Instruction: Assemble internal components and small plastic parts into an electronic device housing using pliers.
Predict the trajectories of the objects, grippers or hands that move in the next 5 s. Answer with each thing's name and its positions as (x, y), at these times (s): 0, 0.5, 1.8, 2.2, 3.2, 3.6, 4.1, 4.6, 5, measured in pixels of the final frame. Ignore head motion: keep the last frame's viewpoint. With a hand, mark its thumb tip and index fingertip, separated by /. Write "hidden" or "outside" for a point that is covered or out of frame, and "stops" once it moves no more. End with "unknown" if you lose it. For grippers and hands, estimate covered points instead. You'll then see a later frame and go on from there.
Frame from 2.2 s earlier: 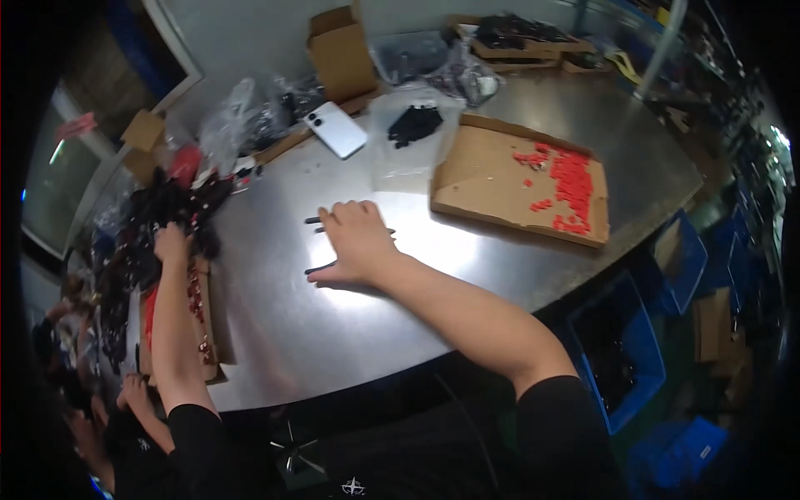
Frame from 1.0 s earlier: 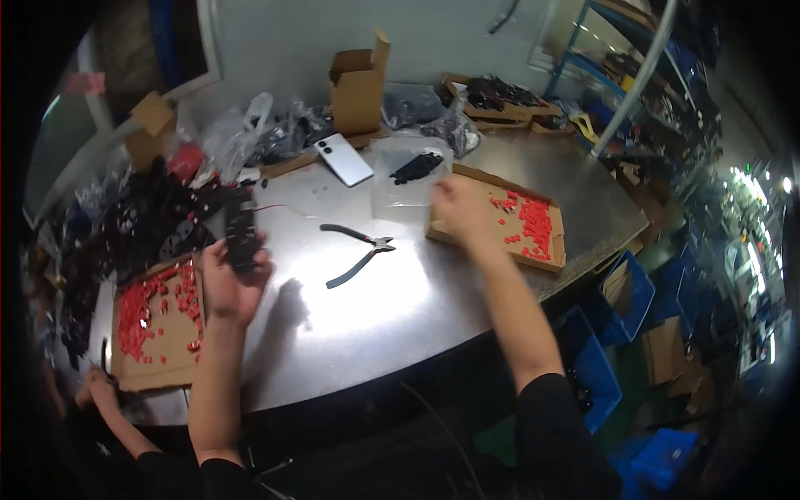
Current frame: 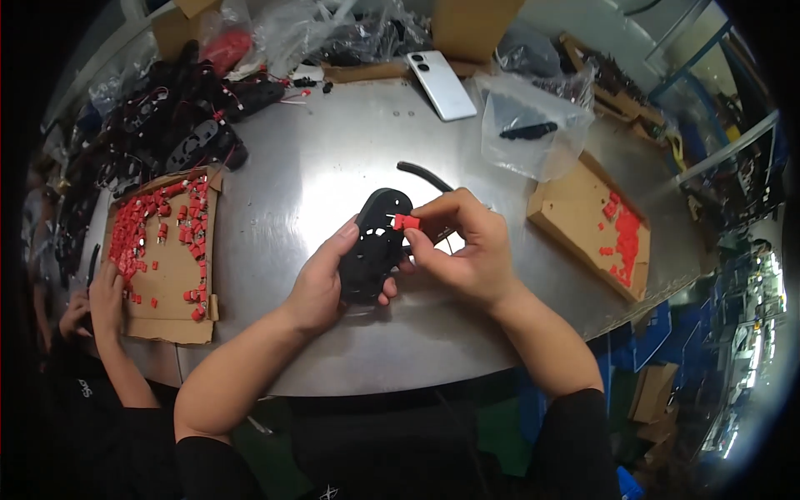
black oval device housing with wire: (374, 245) (368, 241) (361, 228) (362, 229) (351, 242) (383, 235) (394, 242) (414, 288) (397, 285)
red switch with metal pins: (405, 221) (408, 220) (379, 269) (376, 275) (380, 278) hidden hidden hidden (376, 278)
left hand: (349, 221)/(396, 227) (340, 215)/(386, 213) (344, 233)/(356, 196) (342, 236)/(357, 211) (348, 297)/(330, 221) (388, 277)/(342, 193) (404, 282)/(361, 203) (412, 317)/(410, 250) (399, 307)/(389, 231)
right hand: (411, 236)/(419, 219) (411, 235)/(419, 220) (383, 278)/(381, 256) (383, 284)/(378, 264) (370, 298)/(380, 279) (383, 269)/(382, 260) (400, 240)/(386, 246) (414, 233)/(423, 238) (400, 258)/(411, 257)

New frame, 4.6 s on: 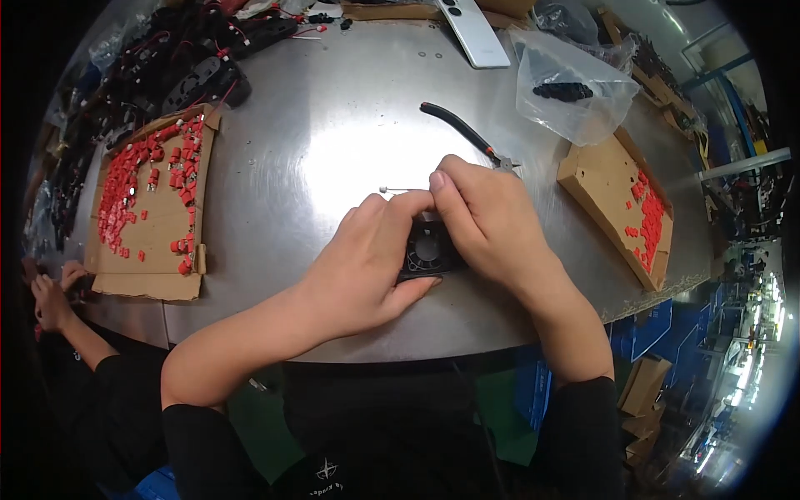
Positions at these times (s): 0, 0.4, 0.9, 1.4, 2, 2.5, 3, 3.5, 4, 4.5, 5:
black oval device housing with wire: (431, 245) (412, 240) (416, 230) (423, 232) (425, 233) (431, 230) (433, 224) (431, 227) (414, 227) (443, 224) (421, 227)
red switch with metal pins: hidden (389, 230) (399, 215) (407, 223) (409, 222) (408, 217) (412, 210) (410, 213) (406, 212) (422, 211) (420, 213)
left hand: (426, 277)/(432, 200) (412, 265)/(409, 176) (368, 225)/(385, 192) (382, 229)/(388, 209) (405, 267)/(417, 201) (404, 258)/(409, 203) (388, 228)/(390, 194) (394, 241)/(404, 193) (398, 254)/(403, 193) (404, 249)/(413, 201) (401, 252)/(404, 203)
right hand: (437, 181)/(446, 188) (418, 209)/(429, 209) (418, 200)/(444, 205) (421, 211)/(449, 212) (424, 211)/(448, 209) (439, 249)/(442, 179) (435, 262)/(440, 199) (436, 261)/(439, 200) (431, 258)/(445, 214) (626, 219)/(627, 194) (582, 196)/(587, 188)

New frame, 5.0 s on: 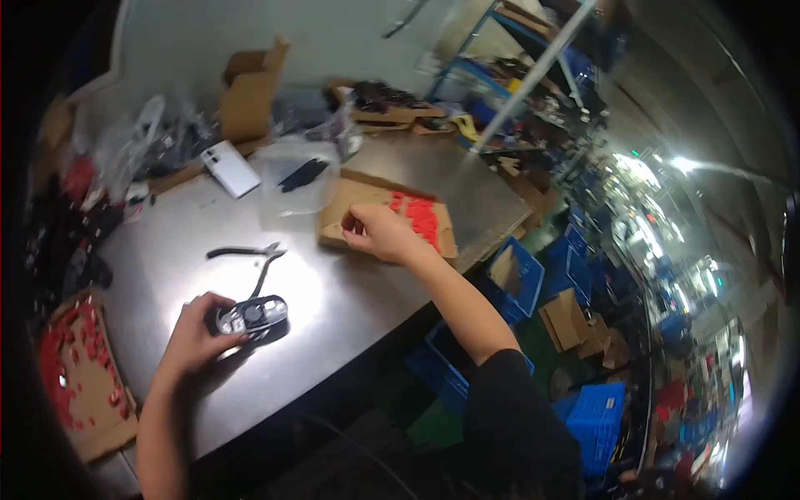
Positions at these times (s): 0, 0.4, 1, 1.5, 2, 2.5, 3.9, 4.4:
black oval device housing with wire: (252, 317) (264, 311) (250, 315) (249, 318) (262, 313) (288, 338) (284, 326) (285, 326)
black-handled cutting pliers: (256, 260) (256, 260) (256, 260) (256, 260) (263, 261) (252, 269) (251, 307) (252, 310)
small red plastic cap: (360, 230) (330, 291) (248, 310) (248, 309) (248, 310) (273, 334) (274, 322) (277, 321)
left hand: (248, 339)/(236, 308) (254, 339)/(243, 303) (260, 340)/(247, 305) (260, 338)/(248, 305) (257, 338)/(245, 305) (280, 364)/(269, 327) (286, 347)/(268, 316) (286, 345)/(268, 317)
right hand: (352, 237)/(355, 230) (333, 300)/(334, 285) (254, 312)/(256, 301) (260, 314)/(255, 306) (275, 273)/(249, 235) (259, 285)/(231, 233) (309, 354)/(238, 264) (308, 353)/(237, 267)

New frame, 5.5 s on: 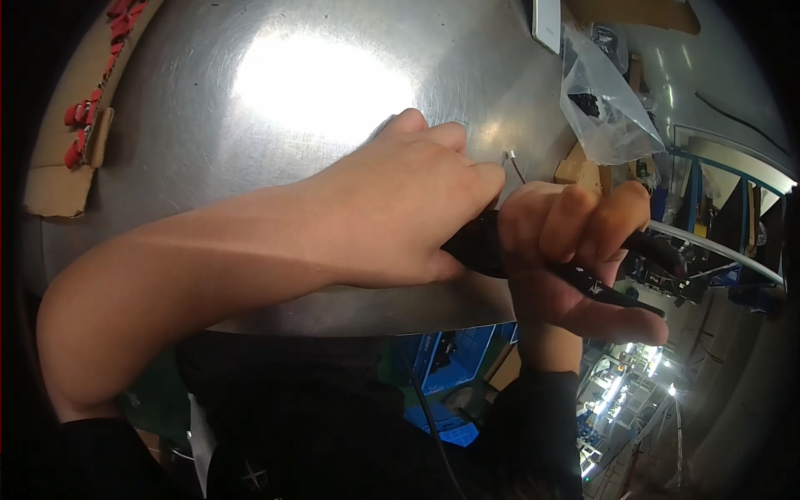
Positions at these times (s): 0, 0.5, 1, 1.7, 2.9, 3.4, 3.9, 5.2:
black oval device housing with wire: (481, 245) (487, 257) (482, 246) (475, 232) (486, 200) (481, 177) (476, 156) (482, 111)
black-handled cutting pliers: (594, 265) (638, 277) (624, 360) (602, 253) (574, 194) hidden hidden hidden
small red plastic cap: hidden hidden hidden (469, 213) hidden hidden hidden (470, 89)
left hand: (455, 257)/(464, 209) (453, 260)/(458, 225) (459, 266)/(463, 245) (432, 257)/(464, 214) (462, 215)/(472, 182) (468, 177)/(491, 141) (456, 198)/(487, 150) (459, 117)/(472, 91)
right hand: (668, 362)/(600, 246) (656, 332)/(591, 291) (556, 369)/(559, 350) (658, 356)/(636, 223) (607, 195)/(551, 160) (617, 182)/(562, 154) (589, 130)/(552, 128) (494, 157)/(552, 103)

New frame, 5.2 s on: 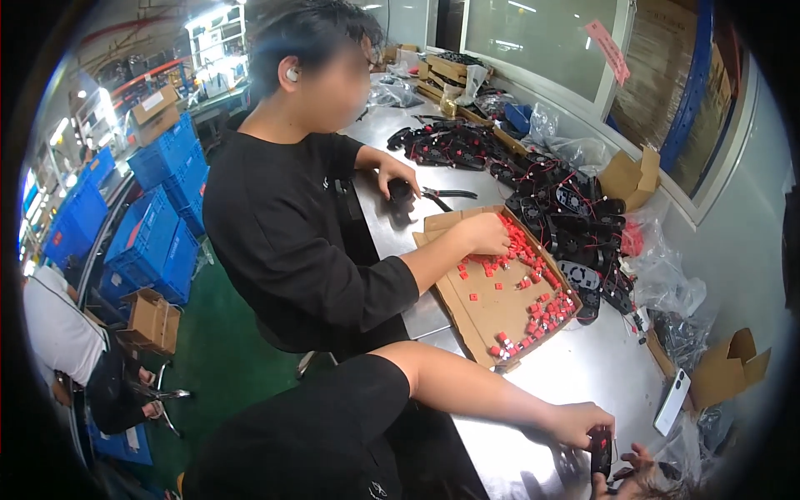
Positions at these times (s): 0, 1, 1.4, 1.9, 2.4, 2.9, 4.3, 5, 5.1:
black oval device housing with wire: (601, 452) (569, 475) (566, 490) (564, 492) (569, 482) (578, 473) (558, 495) stops
black-handled cutting pliers: hidden (576, 484) (632, 484) (620, 485) (617, 478) (607, 479) (623, 492) (617, 489) (616, 483)
small red plastic cap: (602, 441) (578, 467) (567, 478) (566, 482) (570, 474) (574, 465) (560, 485) (567, 486) (566, 486)
left hand: (590, 451)/(603, 443) (543, 481)/(579, 460) (543, 492)/(574, 473) (539, 493)/(573, 475) (550, 487)/(577, 467) (561, 482)/(582, 460) (537, 499)/(571, 483) stops
right hand: (593, 476)/(635, 457) (555, 486)/(598, 459) outside/(677, 465) outside/(662, 465) (614, 499)/(644, 470) (594, 499)/(630, 481) outside/(665, 478) outside/(657, 472) outside/(654, 466)

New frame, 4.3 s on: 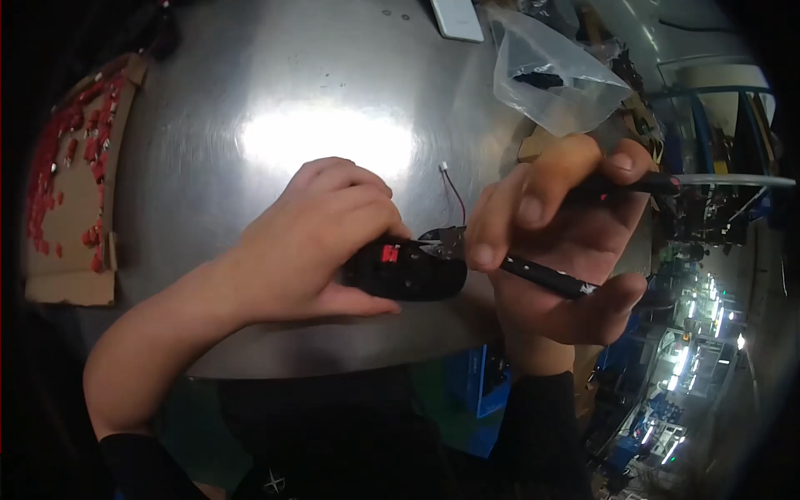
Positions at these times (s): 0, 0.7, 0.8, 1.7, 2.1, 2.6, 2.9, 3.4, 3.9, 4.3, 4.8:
black oval device housing with wire: (406, 269) (422, 260) (420, 260) (428, 261) (430, 262) (427, 269) (439, 272) (421, 189) (447, 209) (433, 207) (441, 199)
black-handled cutting pliers: (531, 237) (507, 242) (487, 239) (494, 236) (546, 217) (553, 225) (556, 221) (484, 217) (503, 242) (490, 231) (492, 221)
red switch with metal pins: hidden hidden hidden hidden hidden hidden hidden hidden (395, 202) (396, 206) (402, 174)
small red plastic cap: (390, 254) (402, 239) (403, 240) (411, 241) hidden hidden hidden (396, 166) hidden hidden hidden
left hand: (386, 300)/(402, 237) (390, 289)/(402, 223) (389, 289)/(402, 223) (389, 284)/(403, 222) (396, 280)/(402, 234) (395, 282)/(403, 241) (400, 288)/(410, 245) (410, 240)/(406, 165) (396, 218)/(380, 182) (383, 219)/(365, 205) (386, 203)/(372, 186)
right hand: (650, 331)/(628, 145) (621, 374)/(592, 139) (606, 375)/(564, 124) (596, 209)/(520, 212) (566, 276)/(519, 251) (520, 283)/(512, 301) (561, 239)/(503, 285) (410, 258)/(451, 141) (451, 301)/(415, 143) (447, 280)/(407, 166) (435, 247)/(415, 165)

